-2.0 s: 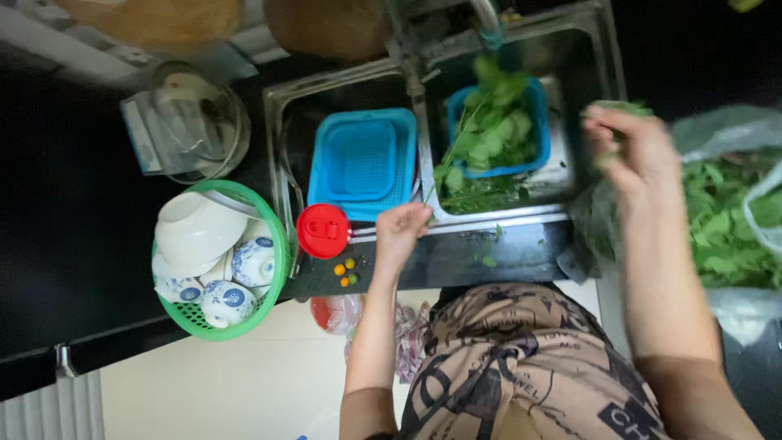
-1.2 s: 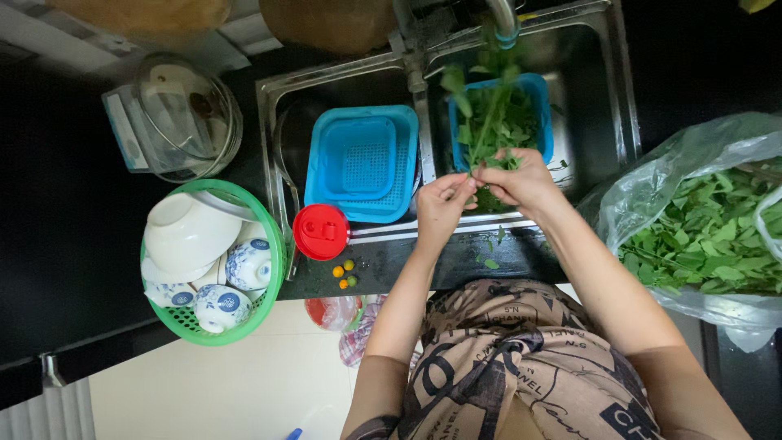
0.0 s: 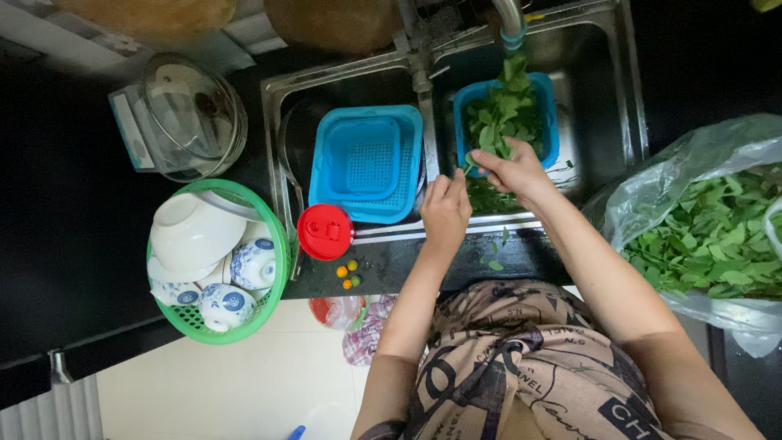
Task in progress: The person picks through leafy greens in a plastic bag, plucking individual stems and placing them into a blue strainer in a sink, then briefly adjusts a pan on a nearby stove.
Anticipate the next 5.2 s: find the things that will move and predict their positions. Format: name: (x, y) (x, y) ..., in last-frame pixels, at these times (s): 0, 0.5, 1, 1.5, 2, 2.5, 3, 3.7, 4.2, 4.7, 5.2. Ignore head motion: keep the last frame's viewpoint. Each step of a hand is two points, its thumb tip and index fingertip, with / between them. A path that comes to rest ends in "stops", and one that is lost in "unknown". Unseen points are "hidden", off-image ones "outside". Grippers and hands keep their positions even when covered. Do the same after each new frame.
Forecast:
long leafy green stem: (499, 116) (486, 137) (453, 127) (478, 129) (481, 156) (473, 196) hidden hidden hidden hidden hidden
small leafy green sprig: hidden hidden hidden hidden hidden hidden hidden hidden hidden (698, 252) (640, 201)
left hand: (463, 182)/(463, 170) (452, 190)/(449, 189) (437, 196)/(440, 196) (456, 194)/(467, 194) (456, 197)/(453, 192) (439, 230)/(444, 222) (491, 207)/(475, 194) (520, 222)/(523, 205) (672, 281)/(688, 255) (677, 248)/(683, 237) (608, 227)/(609, 192)
right hand: (477, 154)/(480, 153) (540, 105)/(540, 106) (511, 106)/(535, 82) (489, 139)/(493, 139) (496, 143)/(490, 141) (526, 113)/(539, 96) (488, 178)/(475, 164) (542, 147)/(540, 141) (712, 288)/(712, 266) (723, 260)/(721, 240) (640, 202)/(634, 189)

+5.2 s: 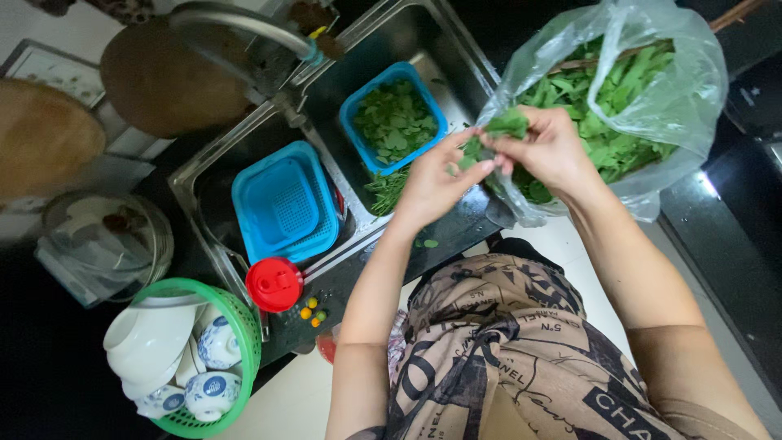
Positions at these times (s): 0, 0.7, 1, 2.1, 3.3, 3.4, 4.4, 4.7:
small leafy green sprig: (494, 137) (418, 149) (410, 152) hidden hidden hidden hidden hidden
leafy green sprig: hidden hidden hidden hidden (557, 177) (556, 174) (417, 130) (363, 217)
left hand: (483, 171)/(473, 140) (398, 170)/(399, 165) (389, 174)/(389, 162) (407, 191)/(409, 186) (547, 172)/(541, 158) (547, 177)/(545, 159) (385, 192)/(382, 191) (358, 226)/(357, 227)
right hand: (488, 139)/(481, 130) (402, 167)/(400, 158) (400, 165)/(404, 161) (546, 112)/(537, 100) (575, 181)/(573, 169) (572, 176)/(569, 162) (399, 166)/(397, 160) (413, 109)/(412, 108)

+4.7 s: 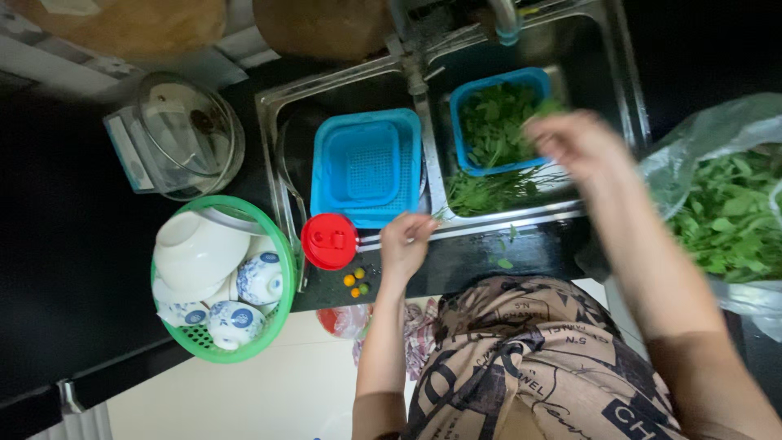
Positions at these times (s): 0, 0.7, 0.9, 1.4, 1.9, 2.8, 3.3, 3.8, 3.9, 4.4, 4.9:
leafy green sprig: hidden hidden hidden hidden (718, 218) (549, 154) (399, 226) (484, 159) (485, 161) hidden hidden
left hand: (434, 220)/(432, 220) (492, 217)/(478, 178) (532, 221)/(527, 190) (683, 252)/(689, 243) (647, 222)/(644, 219) (460, 211)/(460, 213) (397, 233)/(398, 233) (458, 188)/(461, 185) (462, 192)/(465, 183) (475, 215)/(480, 210) (491, 216)/(473, 193)
right hand: (534, 123)/(532, 121) (620, 146)/(618, 137) (777, 250)/(764, 234) (734, 272)/(737, 261) (765, 257)/outside (521, 174)/(518, 178) (611, 78)/(602, 76) (469, 175)/(467, 171) (479, 167)/(478, 166) (507, 120)/(511, 93) (506, 127)/(507, 117)

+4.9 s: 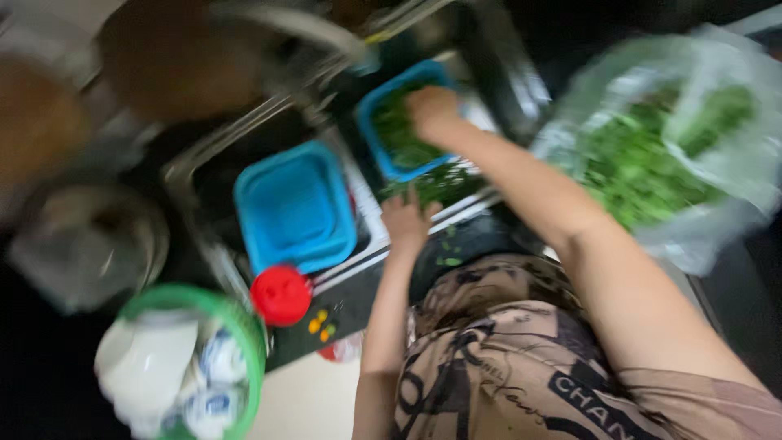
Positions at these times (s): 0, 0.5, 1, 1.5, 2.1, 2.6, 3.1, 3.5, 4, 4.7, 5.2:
leafy green sprig: hidden hidden hidden (571, 161) (464, 125) (378, 236) hidden hidden hidden hidden hidden
left hand: (432, 206)/(409, 190) (458, 195)/(451, 170) (620, 209)/(628, 172) (470, 191)/(473, 187) (413, 216)/(419, 219) (372, 259)/(376, 260) (420, 201)/(391, 177) (415, 203)/(400, 185) (514, 200)/(515, 185) (591, 213)/(595, 198) (556, 181)/(573, 159)
right hand: (414, 120)/(413, 110) (669, 201)/(649, 175) (655, 186)/(654, 177) (622, 194)/(607, 190) (445, 161)/(448, 165) (439, 63)/(439, 68) (431, 108)/(432, 91) (406, 97)/(408, 92) (675, 187)/(659, 168) (628, 209)/(620, 185) (667, 179)/(665, 161)

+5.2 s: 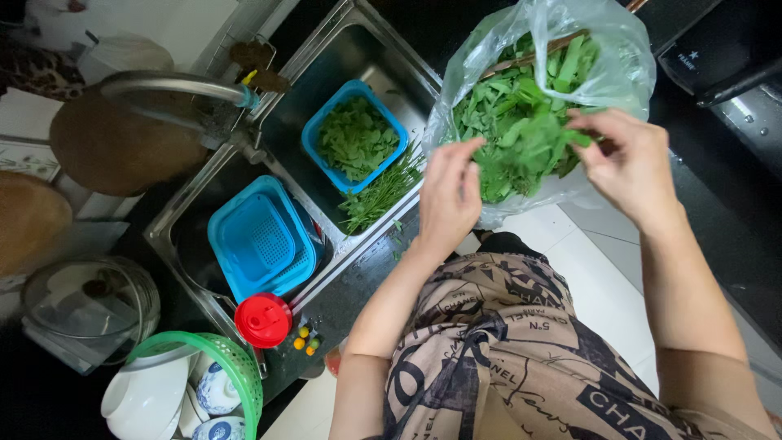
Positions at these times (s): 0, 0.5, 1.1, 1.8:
leafy green sprig: (538, 144) (490, 147) (367, 158) (333, 169)
left hand: (474, 167)/(482, 143) (480, 174)/(479, 159) (347, 183)/(300, 149) (329, 197)/(340, 203)
right hand: (577, 141)/(570, 125) (511, 141)/(509, 124) (388, 160)/(390, 150) (336, 183)/(335, 179)

